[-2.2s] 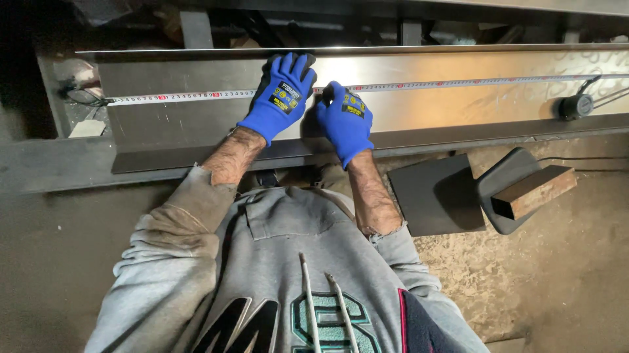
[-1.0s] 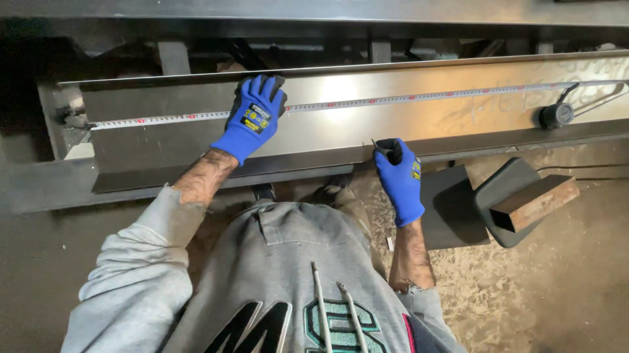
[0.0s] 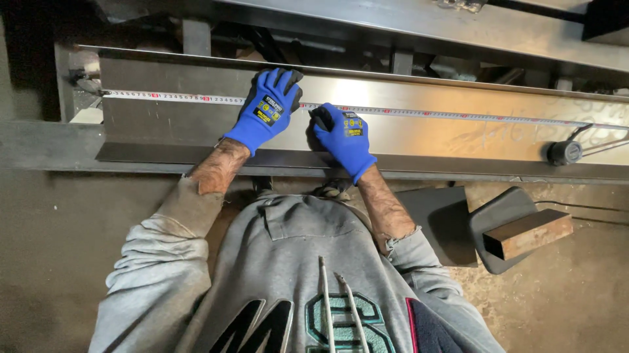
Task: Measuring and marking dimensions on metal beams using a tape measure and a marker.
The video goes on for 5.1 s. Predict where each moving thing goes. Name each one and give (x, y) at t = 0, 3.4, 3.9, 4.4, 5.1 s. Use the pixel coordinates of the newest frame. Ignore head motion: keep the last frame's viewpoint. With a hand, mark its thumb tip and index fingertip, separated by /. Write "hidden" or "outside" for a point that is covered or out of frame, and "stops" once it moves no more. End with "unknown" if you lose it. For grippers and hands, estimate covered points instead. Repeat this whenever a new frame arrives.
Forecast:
tape measure with white blade: (354, 109) (446, 149) hidden hidden (440, 174)
right hand: (314, 123)/(318, 114) outside outside (540, 162)/(568, 152) outside

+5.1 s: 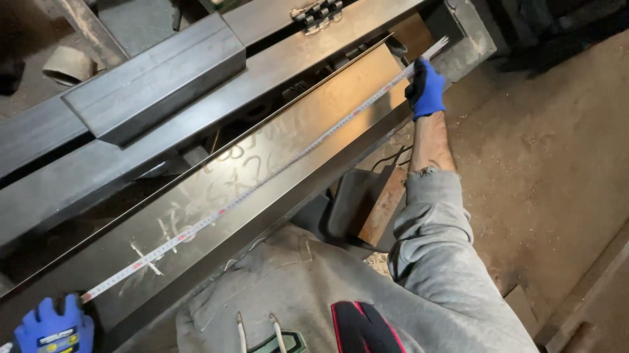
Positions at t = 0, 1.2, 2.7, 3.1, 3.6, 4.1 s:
tape measure with white blade: (246, 195) (213, 176) (204, 183) (211, 182) stops
thin marker: hidden hidden (262, 161) (284, 145) stops
left hand: (131, 295)/(122, 272) (108, 270)/(93, 247) (108, 272)/(95, 255) (103, 275)/(93, 267) stops
right hand: (421, 55)/(421, 67) (374, 67)/(375, 56) (264, 172)/(265, 156) (284, 153)/(287, 141) stops

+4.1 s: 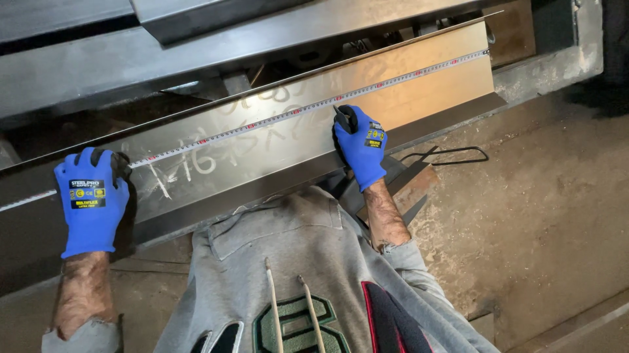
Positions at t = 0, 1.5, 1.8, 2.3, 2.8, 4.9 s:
tape measure with white blade: (255, 126) (254, 126) (255, 124) (250, 133) (257, 128) (262, 115)
thin marker: (340, 113) (340, 111) (355, 110) (381, 109) (408, 107) hidden
right hand: (336, 122)/(342, 110) (337, 122)/(344, 107) (338, 110)/(342, 105) (342, 125)/(345, 118) (405, 114)/(403, 113) (477, 54)/(461, 71)

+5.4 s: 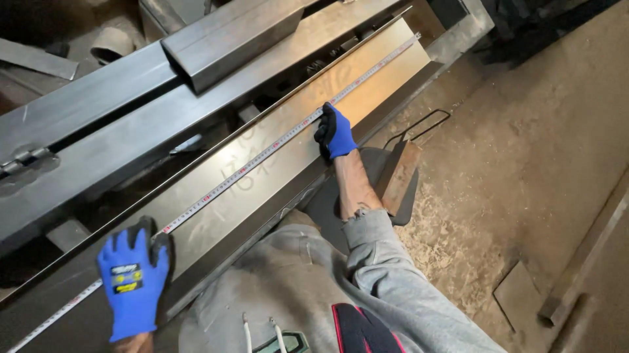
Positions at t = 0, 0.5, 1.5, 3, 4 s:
tape measure with white blade: (236, 176) (262, 157) (261, 162) (254, 167) (253, 173)
thin marker: hidden hidden (351, 86) (313, 137) (314, 135)
left hand: (162, 244)/(143, 229) (204, 218)/(197, 209) (188, 231)/(184, 215) (189, 234)/(185, 223) (196, 237)/(187, 226)
right hand: (330, 101)/(329, 112) (354, 100)/(365, 105) (352, 95)/(352, 84) (314, 145)/(315, 132) (314, 144)/(313, 130)

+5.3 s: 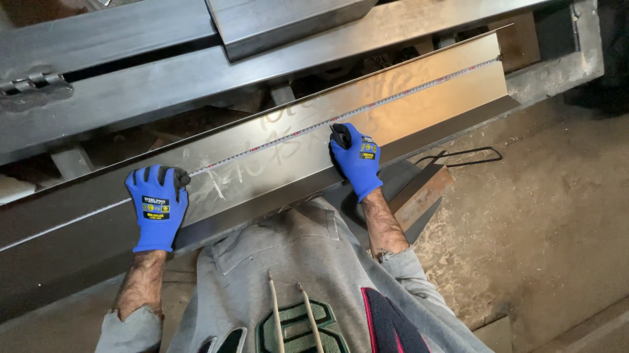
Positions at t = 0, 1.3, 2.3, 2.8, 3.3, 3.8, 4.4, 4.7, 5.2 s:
tape measure with white blade: (258, 149) (256, 148) (256, 148) (254, 148) (268, 144) (258, 144) (253, 143) (239, 146) (225, 148)
left hand: (183, 189)/(179, 176) (185, 187)/(182, 175) (186, 186)/(182, 175) (186, 186)/(183, 176) (184, 182)/(182, 175) (183, 180)/(177, 173) (187, 173)/(180, 166) (190, 169)/(182, 160) (172, 169)/(164, 164)

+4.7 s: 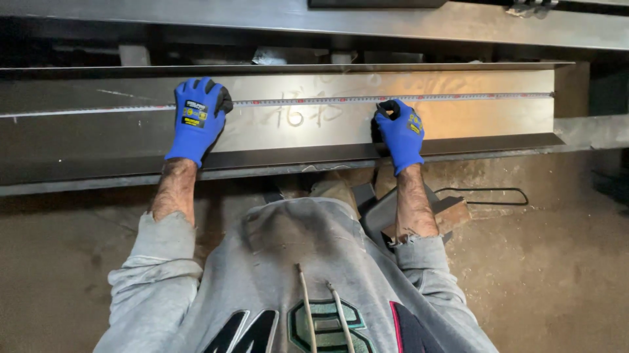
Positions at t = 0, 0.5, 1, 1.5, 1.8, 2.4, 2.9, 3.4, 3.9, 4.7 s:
tape measure with white blade: (280, 102) (267, 100) (262, 101) (262, 103) (263, 103) (264, 102) (265, 101) (263, 101) (260, 100) (258, 100)
thin marker: (382, 110) (384, 111) (392, 110) (396, 108) (394, 107) (394, 107) (394, 106) (361, 111) (286, 111) (285, 110)
left hand: (227, 109)/(223, 97) (211, 103)/(205, 95) (214, 102)/(211, 96) (215, 107)/(214, 100) (214, 105)/(213, 100) stops
right hand: (378, 112)/(381, 108) (380, 115)/(387, 106) (386, 111)/(392, 106) (390, 110)/(396, 106) (390, 108)/(397, 105) (390, 110)/(393, 103) (391, 108)/(395, 102) (356, 114)/(361, 102) (287, 123)/(289, 106) (287, 124)/(288, 104)

